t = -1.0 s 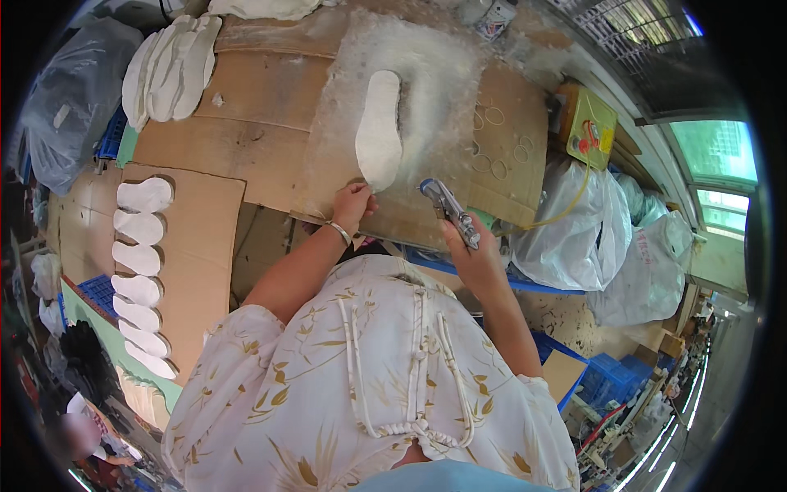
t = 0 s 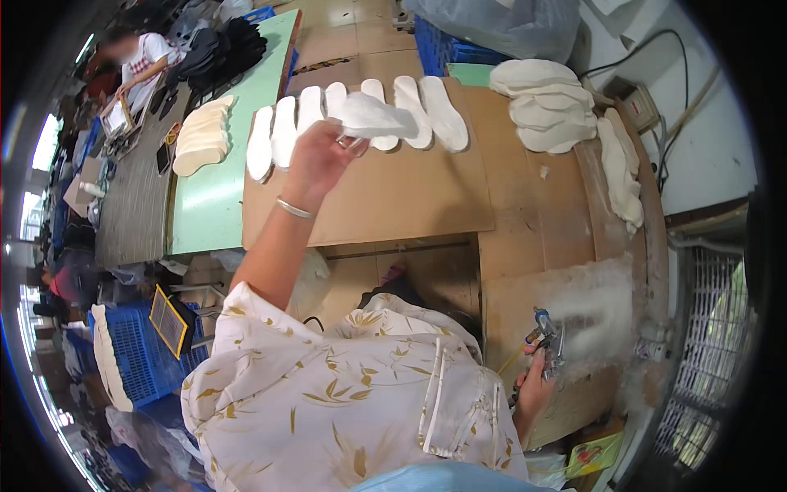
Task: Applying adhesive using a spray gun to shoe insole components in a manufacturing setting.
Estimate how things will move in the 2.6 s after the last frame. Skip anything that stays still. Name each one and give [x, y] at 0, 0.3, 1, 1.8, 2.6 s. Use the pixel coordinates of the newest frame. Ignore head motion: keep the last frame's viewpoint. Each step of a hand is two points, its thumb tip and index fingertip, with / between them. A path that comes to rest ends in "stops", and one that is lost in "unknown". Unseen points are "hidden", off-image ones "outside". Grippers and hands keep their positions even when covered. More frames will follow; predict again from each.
white shoe insole: [373, 118] [245, 107] [250, 212] [268, 207] hidden
metal adhesive spray gun: [545, 338] [521, 308] [498, 300] [539, 350] [525, 341]
left hand: [340, 128]/[345, 128] [224, 112]/[229, 110] [249, 256]/[254, 254] [476, 142]/[472, 142] [542, 82]/[521, 80]
right hand: [544, 355]/[541, 347] [517, 320]/[513, 316] [495, 310]/[491, 311] [532, 357]/[525, 356] [518, 345]/[511, 348]

